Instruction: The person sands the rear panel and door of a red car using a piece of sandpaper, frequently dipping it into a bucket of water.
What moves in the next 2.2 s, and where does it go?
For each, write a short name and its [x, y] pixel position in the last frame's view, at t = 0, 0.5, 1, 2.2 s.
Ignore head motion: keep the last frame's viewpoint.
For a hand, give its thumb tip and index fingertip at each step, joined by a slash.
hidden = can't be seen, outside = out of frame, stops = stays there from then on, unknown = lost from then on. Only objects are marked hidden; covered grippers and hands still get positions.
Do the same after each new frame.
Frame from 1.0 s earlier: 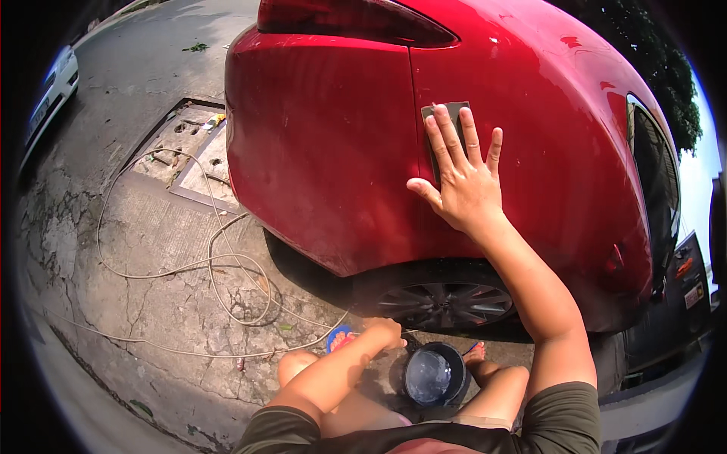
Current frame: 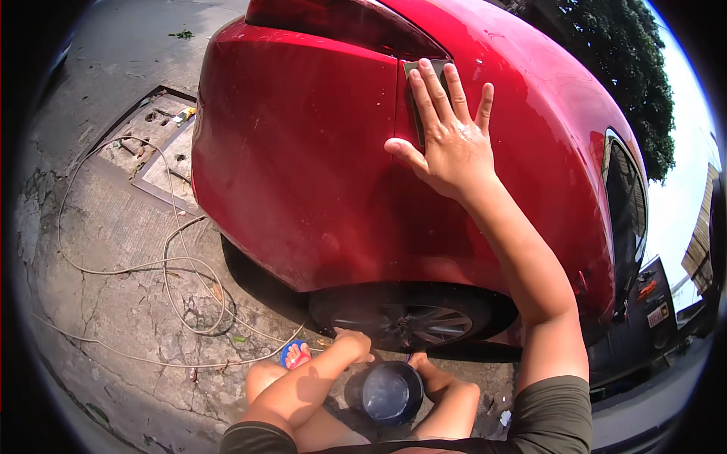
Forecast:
dark gray sandpaper piece: [431, 93] [418, 205] [464, 89] [477, 130]
left hand: [373, 361]/[359, 348] [374, 366]/[364, 348] [381, 361]/[372, 340] [370, 366]/[360, 349]
right hand: [384, 174]/[411, 100] [382, 253]/[400, 176] [398, 159]/[447, 86] [419, 218]/[446, 137]

